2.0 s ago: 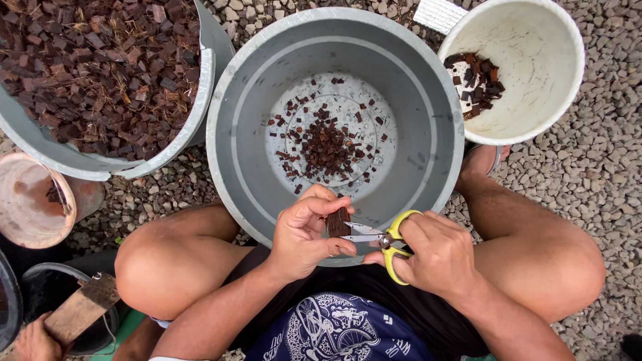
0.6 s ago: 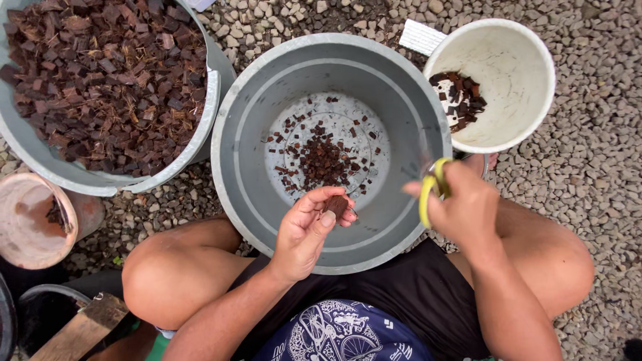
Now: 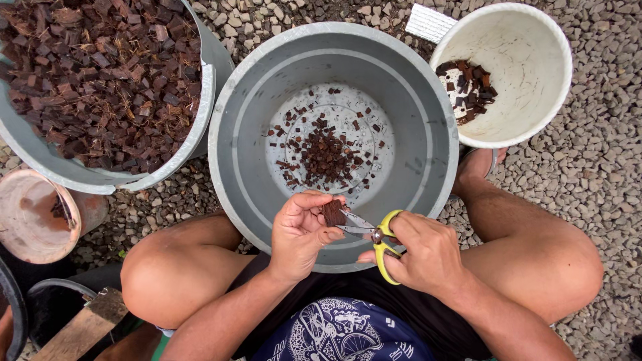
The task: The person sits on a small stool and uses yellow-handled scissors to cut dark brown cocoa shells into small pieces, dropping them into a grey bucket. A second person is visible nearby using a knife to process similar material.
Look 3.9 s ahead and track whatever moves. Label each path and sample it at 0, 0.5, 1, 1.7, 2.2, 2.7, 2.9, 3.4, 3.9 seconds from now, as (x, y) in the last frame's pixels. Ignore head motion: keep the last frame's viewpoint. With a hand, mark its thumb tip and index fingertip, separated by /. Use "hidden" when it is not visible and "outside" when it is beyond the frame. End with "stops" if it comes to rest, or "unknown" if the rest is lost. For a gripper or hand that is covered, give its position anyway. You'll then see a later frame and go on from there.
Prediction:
yellow-handled scissors: (378, 237) (440, 204) (501, 130) (404, 211) (376, 255) (378, 263) (378, 267) (378, 266) (377, 257)
dark brown shell piece: (334, 213) (340, 215) (335, 200) (323, 192) (327, 190) (344, 226) (344, 228) (347, 229) (347, 219)
left hand: (337, 233)/(326, 202) (342, 228)/(337, 201) (326, 210)/(338, 180) (317, 201)/(325, 178) (320, 199)/(329, 175) (342, 238)/(347, 213) (340, 243)/(347, 218) (346, 244)/(352, 219) (348, 233)/(353, 215)
right hand: (361, 254)/(390, 235) (416, 199)/(418, 208) (472, 138)/(508, 157) (391, 228)/(393, 217) (376, 279)/(372, 271) (378, 288)/(372, 277) (375, 291)/(377, 284) (375, 287)/(380, 286) (362, 272)/(377, 282)

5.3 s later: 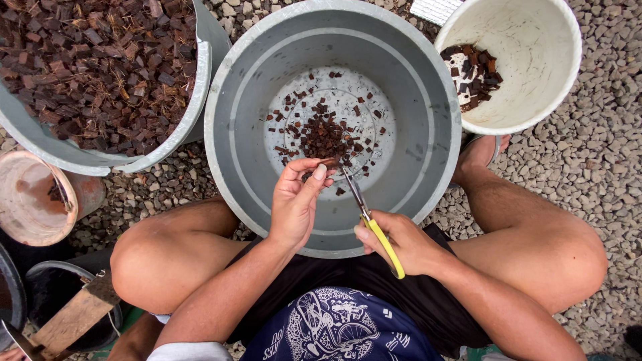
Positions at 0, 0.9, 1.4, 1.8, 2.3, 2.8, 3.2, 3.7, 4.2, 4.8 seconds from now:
yellow-handled scissors: (370, 221) (357, 213) (363, 197) (376, 195) (375, 237) (371, 245) (367, 241) (365, 228) (364, 226) (360, 215)
dark brown shell piece: (327, 164) (334, 195) (318, 188) (325, 182) (320, 186) (339, 208) (335, 201) (335, 185) (309, 180) (325, 196)
left hand: (319, 173)/(319, 165) (337, 193)/(337, 193) (313, 176)/(325, 173) (315, 180)/(326, 166) (314, 190)/(318, 175) (340, 218)/(343, 200) (336, 211)/(337, 194) (324, 186)/(331, 173) (319, 178)/(322, 170) (340, 191)/(341, 190)
right hand: (357, 232)/(363, 240) (347, 218)/(356, 243) (352, 201)/(362, 227) (368, 205)/(370, 220) (376, 261)/(374, 255) (370, 268)/(375, 265) (360, 254)/(374, 270) (358, 239)/(372, 254) (353, 243)/(365, 240) (349, 220)/(364, 244)

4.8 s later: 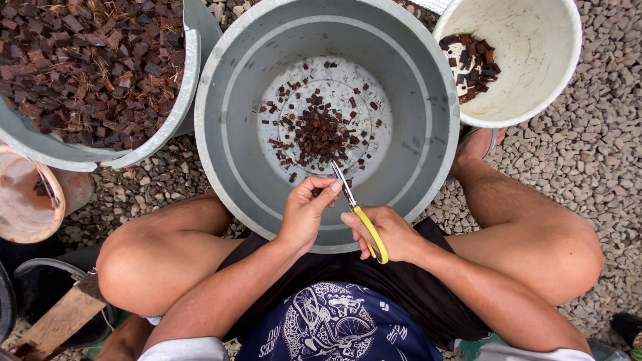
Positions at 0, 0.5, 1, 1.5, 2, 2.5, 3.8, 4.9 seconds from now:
yellow-handled scissors: (356, 210) (364, 188) (357, 208) (356, 208) (356, 204) (380, 158) (391, 170) (391, 175)
dark brown shell piece: (321, 191) (321, 182) (335, 172) (336, 183) (336, 189) hidden hidden hidden
left hand: (336, 186)/(337, 185) (318, 175)/(323, 164) (331, 178)/(329, 171) (338, 185)/(337, 184) (342, 188)/(340, 187) (314, 156)/(299, 135) (316, 144)/(323, 101) (302, 98)/(317, 109)
right hand: (346, 215)/(360, 239) (354, 194)/(364, 219) (348, 216)/(353, 227) (343, 212)/(355, 237) (343, 207)/(354, 231) (373, 174)/(394, 175) (398, 186)/(414, 174) (397, 191)/(415, 181)

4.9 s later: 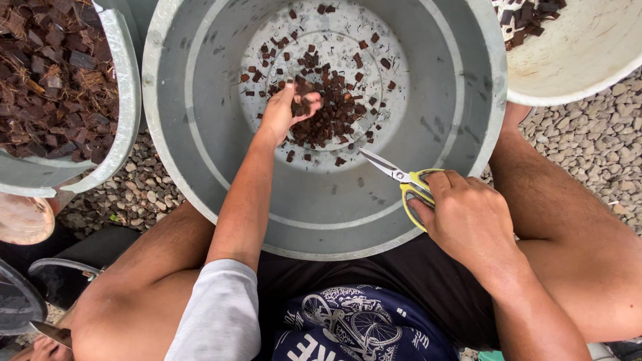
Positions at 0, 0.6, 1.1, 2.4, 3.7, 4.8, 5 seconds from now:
yellow-handled scissors: (406, 180) (402, 179) (403, 181) (406, 154) (376, 161) (407, 211) (411, 212)
dark brown shell piece: hidden hidden hidden hidden (44, 162) (323, 233) (325, 252)
handful of small shell bits: (300, 105) (313, 123) (312, 103) hidden hidden hidden hidden
left hand: (291, 67)/(312, 78) (328, 128)/(325, 104) (320, 80)/(328, 80) (9, 79)/outside (51, 190)/(27, 128) (315, 248)/(328, 217) (294, 253)/(324, 226)
right hand: (413, 201)/(435, 189) (409, 200)/(430, 187) (410, 203)/(431, 189) (414, 172)/(432, 156) (384, 186)/(396, 170) (395, 238)/(411, 224) (398, 234)/(405, 222)

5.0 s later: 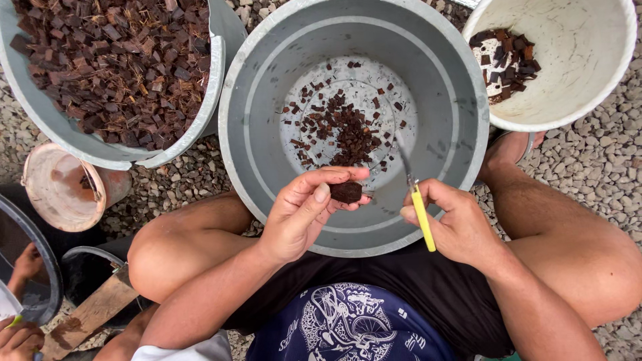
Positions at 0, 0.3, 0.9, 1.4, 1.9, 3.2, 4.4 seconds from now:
yellow-handled scissors: (415, 194) (418, 186) (391, 226) (390, 226) (388, 230) (430, 191) (393, 245)
dark brown shell piece: (345, 192) (341, 185) (344, 191) (340, 190) (340, 178) (337, 199) (347, 220)
left hand: (322, 190)/(346, 171) (330, 198)/(345, 163) (339, 207)/(334, 178) (343, 208)/(332, 182) (340, 192)/(337, 167) (327, 194)/(344, 192) (351, 244)/(349, 203)
right hand: (404, 212)/(411, 204) (405, 205)/(409, 193) (374, 251)/(404, 220) (377, 245)/(405, 228) (376, 247)/(399, 246) (409, 203)/(435, 193) (375, 267)/(413, 242)

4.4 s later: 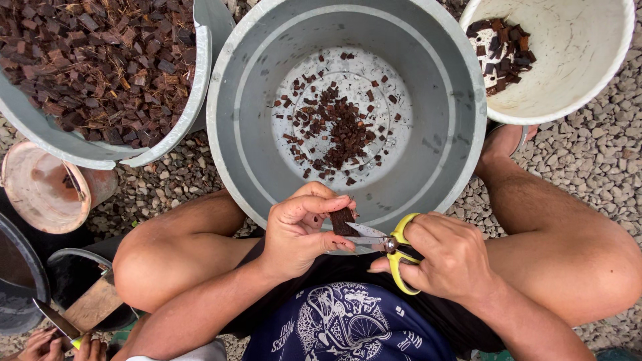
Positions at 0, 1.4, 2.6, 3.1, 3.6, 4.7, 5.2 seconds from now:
yellow-handled scissors: (390, 245) (589, 74) (518, 119) (505, 193) (484, 184) (395, 277) (395, 273)
dark brown shell piece: (343, 221) (343, 155) (331, 152) (354, 172) (357, 195) (346, 258) (340, 249)
white plastic bucket: (544, 48) (544, 48) (568, 55) (556, 150) (545, 164) (534, 172) (534, 172)
left hand: (348, 245)/(345, 203) (332, 153)/(351, 135) (326, 150)/(338, 132) (348, 173)/(358, 156) (347, 198)/(362, 175) (327, 266)/(353, 243) (328, 258)/(347, 234)
right hand: (373, 267)/(411, 241) (547, 68)/(593, 105) (508, 121)/(542, 100) (483, 185)/(512, 182) (472, 179)/(496, 175) (375, 286)/(393, 271) (375, 285)/(390, 268)

